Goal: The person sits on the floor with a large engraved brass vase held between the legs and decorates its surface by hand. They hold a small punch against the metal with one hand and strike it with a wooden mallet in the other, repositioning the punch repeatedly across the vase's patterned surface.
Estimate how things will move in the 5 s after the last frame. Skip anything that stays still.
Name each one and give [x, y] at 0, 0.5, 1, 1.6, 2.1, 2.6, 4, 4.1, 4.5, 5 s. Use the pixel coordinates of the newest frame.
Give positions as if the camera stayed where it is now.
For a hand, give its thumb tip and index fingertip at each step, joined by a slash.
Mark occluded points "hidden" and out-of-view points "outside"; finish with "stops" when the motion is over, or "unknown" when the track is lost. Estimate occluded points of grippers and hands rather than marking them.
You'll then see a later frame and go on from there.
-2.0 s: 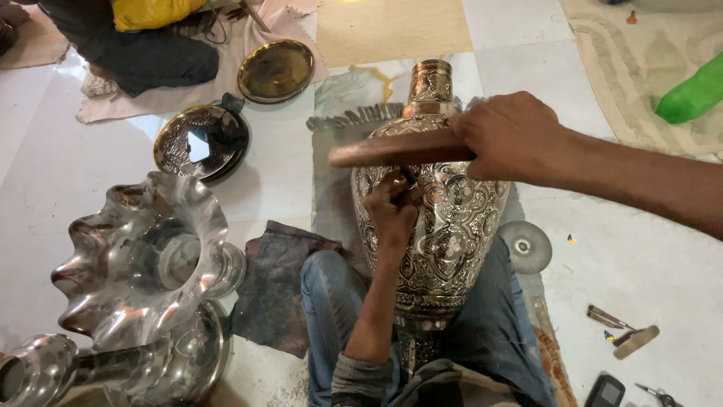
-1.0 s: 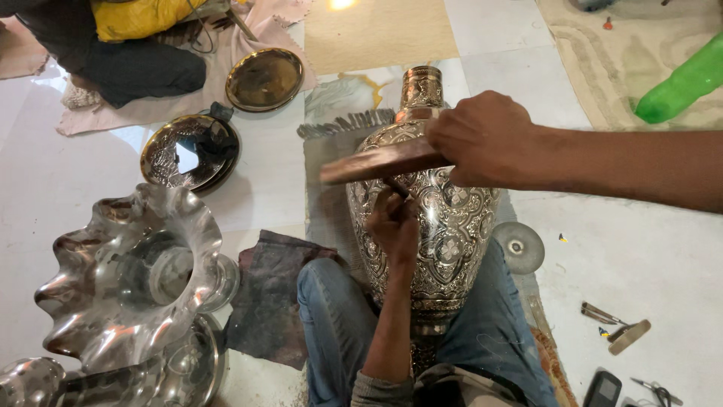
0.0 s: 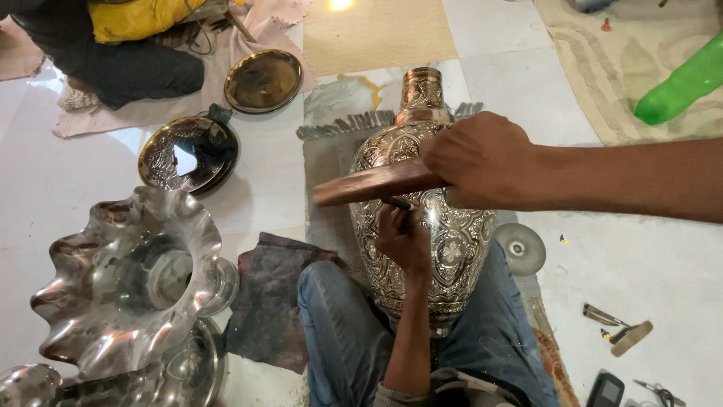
wooden mallet stick: [393, 180] [375, 190] [409, 189] [474, 193] [456, 114] [421, 143] [421, 185] [405, 175] [404, 178] [413, 169]
small metal punch: [399, 203] [404, 211] [406, 213] [412, 191] [413, 193] [412, 192] [411, 210] [410, 204] [410, 208] [412, 209]
left hand: [413, 207]/[404, 197] [418, 212]/[408, 199] [413, 210]/[405, 199] [412, 205]/[417, 192] [405, 204]/[413, 180] [406, 210]/[411, 184] [411, 212]/[408, 196] [414, 215]/[410, 198] [418, 215]/[412, 197] [416, 225]/[409, 202]
right hand: [457, 186]/[445, 162] [456, 197]/[438, 167] [478, 195]/[460, 170] [493, 261]/[496, 235] [488, 198]/[495, 169] [486, 197]/[486, 166] [495, 206]/[483, 175] [486, 202]/[478, 172] [489, 206]/[477, 172] [498, 203]/[482, 170]

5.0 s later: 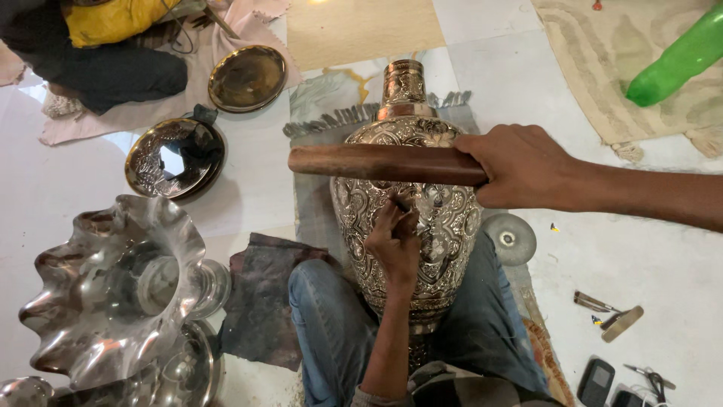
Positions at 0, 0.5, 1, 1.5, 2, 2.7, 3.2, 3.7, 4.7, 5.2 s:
wooden mallet stick: [398, 164] [406, 178] [393, 184] [389, 190] [380, 206] [414, 200] [518, 254] [502, 209] [489, 248] [476, 218]
small metal punch: [401, 203] [401, 207] [400, 211] [401, 214] [402, 232] [390, 223] [288, 310] [328, 239] [437, 239] [444, 239]
left hand: [406, 218]/[397, 196] [406, 215]/[401, 195] [392, 211]/[398, 204] [406, 217]/[408, 208] [408, 225]/[403, 207] [402, 219]/[391, 210] [304, 313]/[296, 312] [353, 249]/[340, 234] [418, 255]/[438, 228] [424, 254]/[444, 228]
right hand: [483, 195]/[467, 162] [483, 193]/[455, 152] [474, 202]/[453, 170] [473, 202]/[445, 167] [468, 219]/[442, 184] [502, 224]/[479, 182] [489, 290]/[486, 280] [472, 243]/[470, 229] [503, 309]/[516, 283] [516, 280]/[518, 252]

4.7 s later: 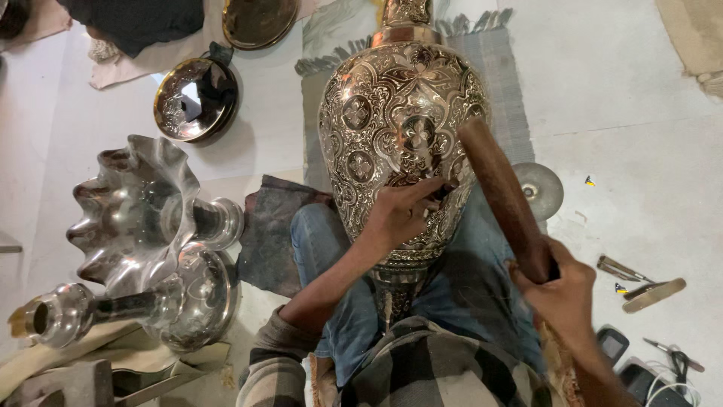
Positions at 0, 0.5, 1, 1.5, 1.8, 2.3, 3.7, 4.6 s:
wooden mallet stick: [506, 201] [492, 167] [476, 177] [496, 151] [478, 169] [493, 166] [480, 189] [523, 189]
small metal punch: [444, 189] [452, 188] [444, 191] [447, 189] [448, 189] [450, 195] [450, 204] [450, 208]
left hand: [422, 204]/[445, 176] [431, 204]/[452, 177] [427, 210]/[449, 179] [426, 206]/[445, 182] [425, 209]/[442, 186] [427, 212]/[443, 190] [425, 217]/[455, 198] [423, 220]/[448, 202]
right hand: [511, 267]/[531, 241] [528, 238]/[537, 207] [522, 233]/[532, 209] [514, 234]/[525, 207] [517, 238]/[526, 210] [509, 239]/[516, 215] [505, 250]/[517, 227] [503, 264]/[512, 242]

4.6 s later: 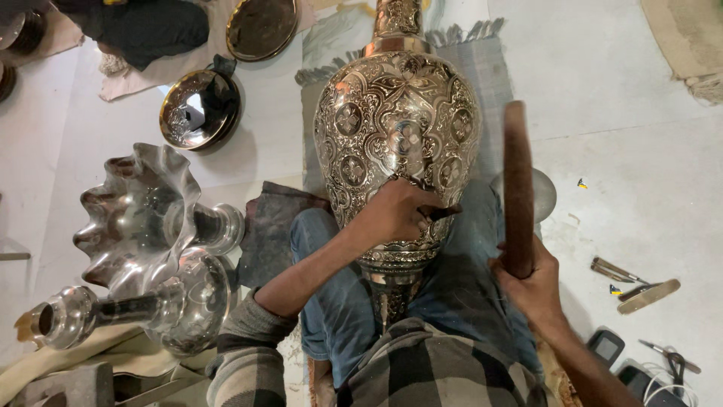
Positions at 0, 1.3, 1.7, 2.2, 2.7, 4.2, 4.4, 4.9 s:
wooden mallet stick: [517, 192] [477, 215] [485, 220] [530, 239] [492, 249] [495, 171] [486, 176] [465, 187]
small metal punch: [445, 211] [445, 221] [446, 227] [442, 234] [409, 184] [431, 197] stops
left hand: [419, 224]/[443, 206] [416, 230]/[441, 216] [414, 233]/[444, 224] [411, 241]/[445, 231] [416, 206]/[424, 189] [408, 204]/[431, 188] [408, 212]/[433, 193] [407, 211]/[428, 192]
right hand: [499, 267]/[508, 245] [486, 283]/[500, 264] [481, 289]/[495, 270] [472, 286]/[489, 276] [462, 302]/[479, 287] [508, 259]/[523, 239] [507, 261]/[520, 243] [498, 258]/[509, 234]

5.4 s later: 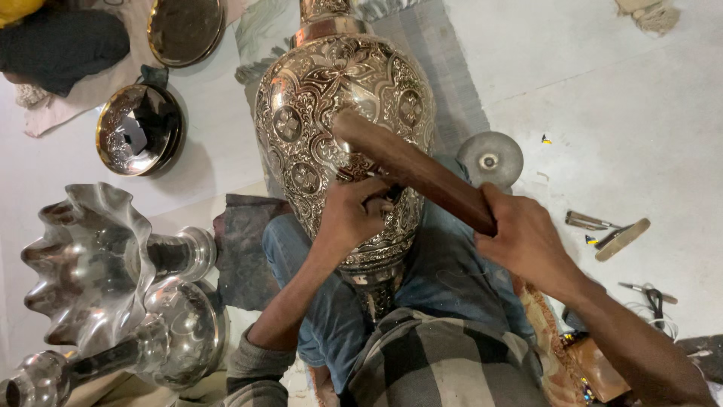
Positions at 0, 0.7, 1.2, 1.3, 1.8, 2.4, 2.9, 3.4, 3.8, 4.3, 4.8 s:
wooden mallet stick: [420, 173] [445, 144] [427, 165] [426, 171] [449, 162] [458, 166] [440, 185] [438, 209] [433, 210] [493, 215] [461, 216]
small metal punch: [395, 190] [399, 190] [401, 192] [400, 196] [402, 200] [401, 204] [406, 209] [403, 216] [404, 220] [409, 225] [347, 192]
left hand: [375, 198]/[394, 177] [377, 203]/[396, 181] [378, 213]/[398, 186] [377, 219]/[397, 189] [377, 215]/[395, 190] [373, 222]/[394, 197] [377, 228]/[399, 200] [378, 228]/[399, 206] [376, 232]/[403, 209] [380, 239]/[408, 220] [353, 203]/[358, 192]
right hand: [476, 227]/[485, 206] [473, 229]/[482, 198] [474, 235]/[481, 212] [472, 227]/[483, 206] [475, 243]/[475, 212] [473, 244]/[480, 221] [465, 251]/[471, 228] [464, 264]/[472, 241] [465, 273]/[478, 256] [453, 272]/[468, 263] [444, 270]/[454, 252]

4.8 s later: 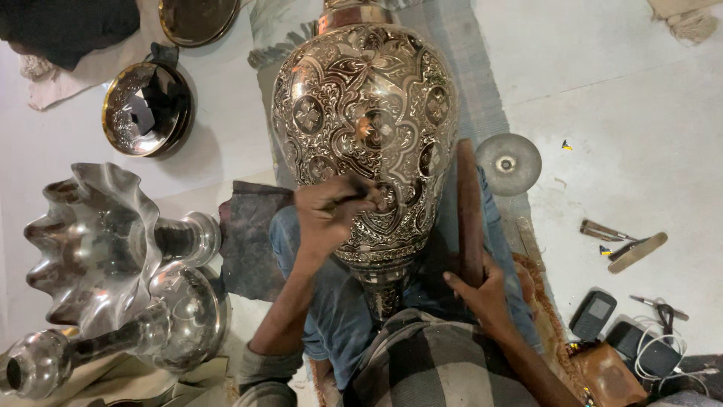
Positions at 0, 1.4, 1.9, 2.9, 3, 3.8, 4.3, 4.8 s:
wooden mallet stick: [470, 217] [562, 50] [589, 21] [512, 214] [510, 214] [583, 232] [534, 216] [581, 212]
small metal punch: [359, 188] [273, 111] [277, 116] [473, 127] [470, 136] [454, 181] [455, 177] [455, 164]
large engraved brass vase: [365, 140] [387, 144] [401, 135] [381, 146] stops
left hand: [364, 199]/[371, 188] [289, 110]/[284, 99] [285, 101]/[280, 92] [438, 137]/[473, 120] [426, 142]/[471, 136] [411, 152]/[457, 175] [417, 151]/[458, 171] [415, 154]/[440, 165]
right hand: [450, 271]/[460, 253] [557, 25]/[527, 9] [564, 18]/[531, 25] [483, 262]/[492, 253] [481, 261]/[491, 254] [508, 220]/[513, 231] [495, 220]/[504, 220] [498, 220]/[503, 225]

